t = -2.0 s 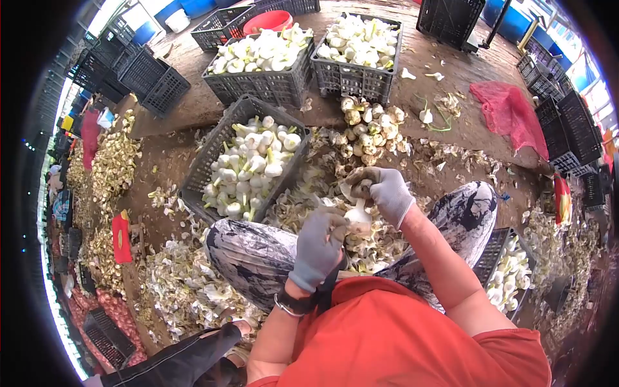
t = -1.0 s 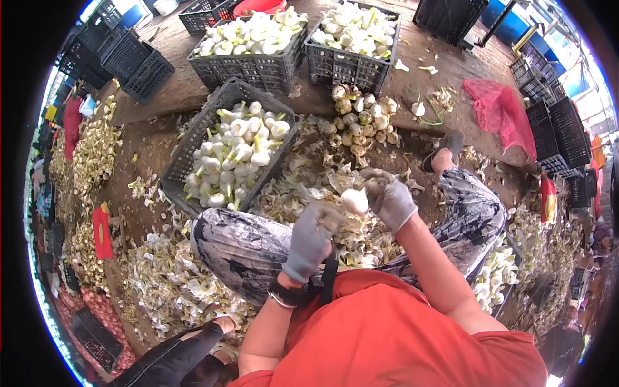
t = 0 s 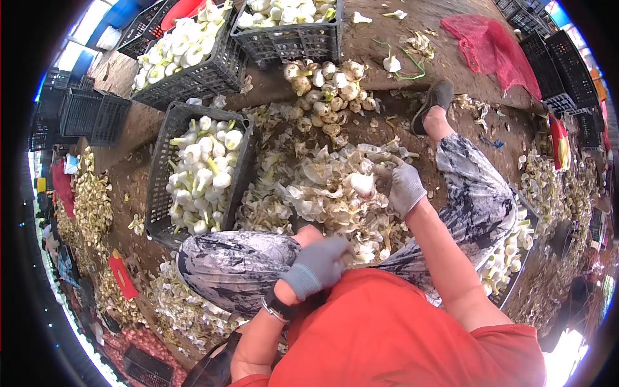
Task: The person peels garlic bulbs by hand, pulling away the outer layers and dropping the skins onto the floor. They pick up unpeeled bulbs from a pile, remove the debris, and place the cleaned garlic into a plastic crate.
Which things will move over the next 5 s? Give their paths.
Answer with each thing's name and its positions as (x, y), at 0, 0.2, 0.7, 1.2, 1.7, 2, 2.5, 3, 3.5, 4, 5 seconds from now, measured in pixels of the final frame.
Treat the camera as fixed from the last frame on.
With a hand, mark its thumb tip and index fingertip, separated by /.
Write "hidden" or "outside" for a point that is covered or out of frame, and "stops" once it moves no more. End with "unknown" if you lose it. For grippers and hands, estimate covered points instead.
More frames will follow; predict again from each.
white garlic bulb: (362, 184) (349, 201) (362, 183) (335, 201) (338, 198) (540, 224) hidden hidden hidden hidden hidden
large garlic bulb with thick stem: hidden hidden hidden hidden hidden hidden hidden hidden (350, 69) (341, 179) (353, 240)
left hand: (351, 262)/(351, 259) (332, 207)/(328, 195) (358, 258)/(357, 253) (335, 219)/(330, 219) (293, 206)/(287, 208) (315, 202)/(310, 213) (338, 198)/(331, 201) (351, 188)/(345, 185) (345, 166)/(338, 163) (350, 183)/(335, 152) (350, 220)/(366, 211)
right hand: (375, 166)/(374, 155) (367, 179)/(359, 166) (377, 167)/(367, 162) (354, 178)/(351, 172) (368, 176)/(362, 171) (552, 240)/(554, 221) (519, 149)/(513, 141) (388, 61)/(388, 56) (355, 72)/(356, 61) (356, 162)/(353, 156) (370, 191)/(362, 175)

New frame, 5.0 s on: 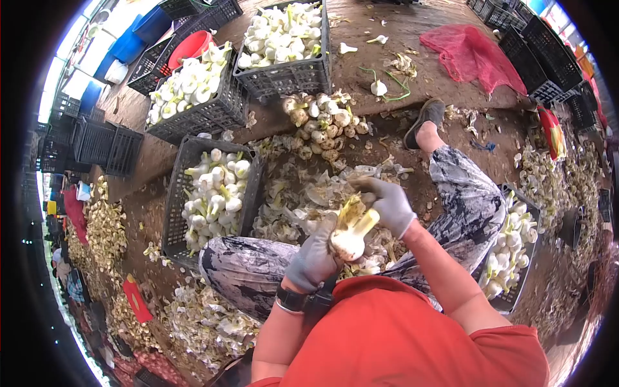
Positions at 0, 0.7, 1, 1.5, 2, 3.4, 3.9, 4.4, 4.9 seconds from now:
large garlic bulb with thick stem: (348, 243) (352, 242) (376, 204) (350, 213) (347, 214) (388, 213) (529, 205) hidden hidden
left hand: (342, 222)/(358, 216) (330, 213)/(334, 208) (330, 235)/(333, 232) (348, 222)/(345, 205) (340, 219)/(341, 198) (369, 231)/(361, 233) (349, 218)/(350, 219) (357, 206)/(348, 195) (344, 195)/(337, 187)
right hand: (360, 200)/(352, 187) (367, 215)/(349, 208) (389, 186)/(382, 186) (360, 226)/(360, 212) (358, 235)/(355, 220) (411, 193)/(391, 186) (542, 217)/(545, 202) (505, 160)/(504, 166) (341, 118)/(342, 110)

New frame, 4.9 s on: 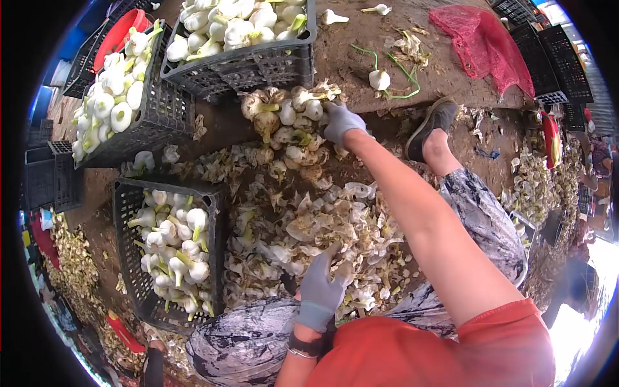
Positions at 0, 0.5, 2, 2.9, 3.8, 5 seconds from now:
garlic bulb with short stem: (327, 118) (313, 252) (372, 331) (399, 282) hidden hidden
left hand: (347, 266)/(335, 246) (320, 258)/(307, 234) (349, 326)/(356, 315) (357, 330)/(346, 324) (378, 314)/(360, 301) (333, 248)/(324, 232)
right hand: (329, 125)/(329, 111) (340, 266)/(331, 248) (387, 317)/(380, 298) (422, 266)/(407, 267) (523, 274)/(526, 271) (350, 235)/(348, 221)

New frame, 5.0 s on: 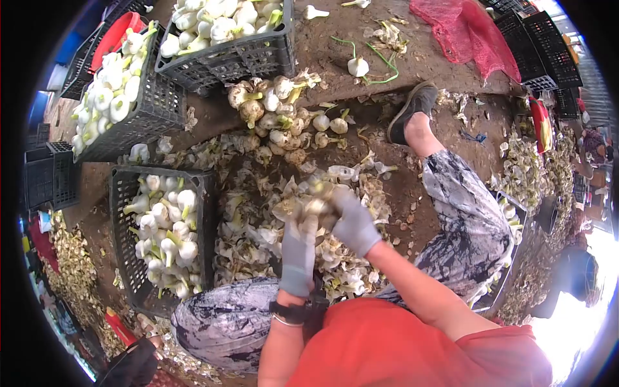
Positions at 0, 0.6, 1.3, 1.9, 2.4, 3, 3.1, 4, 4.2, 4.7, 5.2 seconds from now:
garlic bulb with green stem: (315, 206) (321, 273) (307, 314) (307, 336) (319, 294) (327, 306) (332, 302) (320, 311) (326, 309) (317, 316) (332, 319)
left hand: (311, 220)/(303, 207) (340, 291)/(316, 249) (273, 332)/(308, 329) (275, 340)/(311, 327) (312, 328)/(298, 313) (316, 318)/(311, 287) (313, 321)/(309, 291) (339, 336)/(309, 293) (347, 332)/(316, 292) (289, 317)/(318, 297) (309, 311)/(335, 296)
right hand: (328, 208)/(326, 196) (344, 257)/(335, 242) (325, 295)/(316, 290) (340, 337)/(316, 307) (343, 262)/(325, 252) (347, 309)/(345, 303) (353, 301)/(352, 297) (340, 303)/(334, 293) (340, 299)/(336, 289) (342, 308)/(334, 300) (346, 314)/(333, 294)

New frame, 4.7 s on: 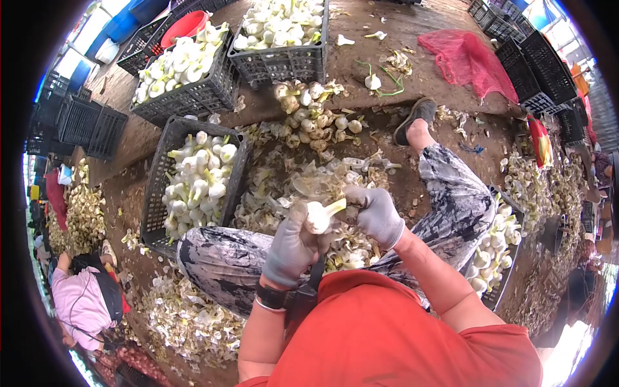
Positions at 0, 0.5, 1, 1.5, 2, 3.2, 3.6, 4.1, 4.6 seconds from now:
garlic bulb with green stem: (318, 217) (330, 219) (349, 204) (355, 195) (340, 180) hidden hidden hidden hidden
small garlic bulb with green stem: hidden hidden hidden hidden hidden (309, 178) (317, 192) (307, 195) (316, 202)
left hand: (297, 205)/(322, 203) (314, 199)/(335, 195) (325, 222)/(318, 212) (333, 228)/(318, 227) (313, 217)/(310, 208) (314, 193)/(301, 172) (297, 199)/(293, 192) (309, 193)/(306, 189) (319, 199)/(315, 187)
right hand: (340, 214)/(334, 203) (343, 217)/(334, 195) (363, 186)/(354, 179) (367, 179)/(362, 179) (347, 168)/(338, 167) (318, 177)/(312, 174) (325, 192)/(322, 188) (324, 195)/(320, 190) (328, 192)/(325, 192)

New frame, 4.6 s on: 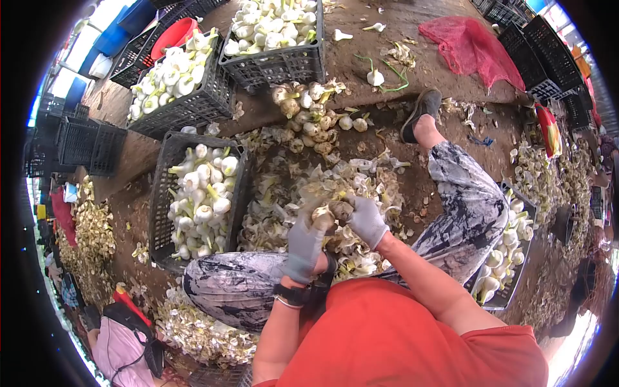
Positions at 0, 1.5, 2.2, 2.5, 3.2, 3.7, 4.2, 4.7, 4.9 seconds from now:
small garlic bulb with green stem: (323, 217) (333, 226) (349, 197) (206, 207) hidden hidden hidden hidden hidden
small garlic bulb with yellow-green stem: (360, 125) (360, 125) (360, 125) (360, 125) (359, 129) (324, 189) (341, 205) (349, 231) (350, 218)
left hand: (326, 216)/(321, 201) (306, 224)/(311, 222) (316, 228)/(315, 229) (312, 233)/(310, 228) (328, 194)/(331, 195) (329, 187)/(321, 178) (339, 205)/(340, 191) (334, 208)/(362, 225) (338, 207)/(356, 208)
right hand: (335, 206)/(332, 205) (348, 213)/(342, 212) (361, 191)/(348, 186) (279, 214)/(268, 202) (358, 133)/(357, 124) (347, 185)/(344, 174) (359, 194)/(353, 194) (359, 209)/(349, 189) (362, 214)/(355, 196)

